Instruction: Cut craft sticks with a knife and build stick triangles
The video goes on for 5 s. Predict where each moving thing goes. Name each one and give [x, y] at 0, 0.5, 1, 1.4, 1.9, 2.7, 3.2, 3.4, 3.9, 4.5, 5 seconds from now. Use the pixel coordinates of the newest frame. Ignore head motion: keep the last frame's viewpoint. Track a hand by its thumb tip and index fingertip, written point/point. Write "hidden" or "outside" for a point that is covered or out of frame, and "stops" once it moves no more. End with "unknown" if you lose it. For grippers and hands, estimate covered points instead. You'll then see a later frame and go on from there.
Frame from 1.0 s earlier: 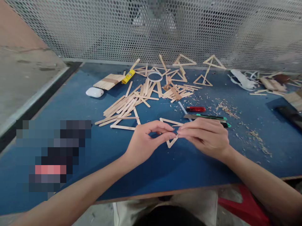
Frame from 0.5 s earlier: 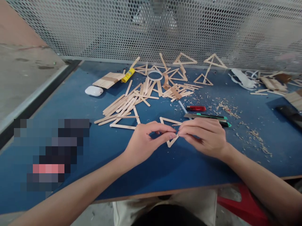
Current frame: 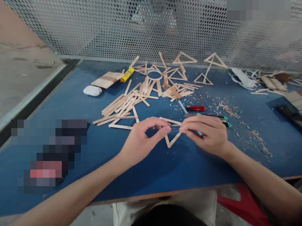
left hand: [170, 129]/[171, 132] [134, 105]/[139, 107] [171, 136]/[178, 138] [170, 135]/[178, 134] [171, 123]/[172, 124] [173, 125]/[175, 128] [173, 126]/[176, 130] [172, 124]/[175, 129] [172, 125]/[176, 128] [171, 124]/[173, 129] [173, 126]/[176, 128]
right hand: [183, 131]/[182, 132] [191, 117]/[190, 121] [182, 125]/[181, 127] [181, 127]/[180, 128] [183, 123]/[178, 122] [180, 124]/[177, 123] [181, 128]/[180, 128] [180, 126]/[178, 123] [181, 123]/[179, 125] [196, 107]/[194, 111] [183, 129]/[174, 126]

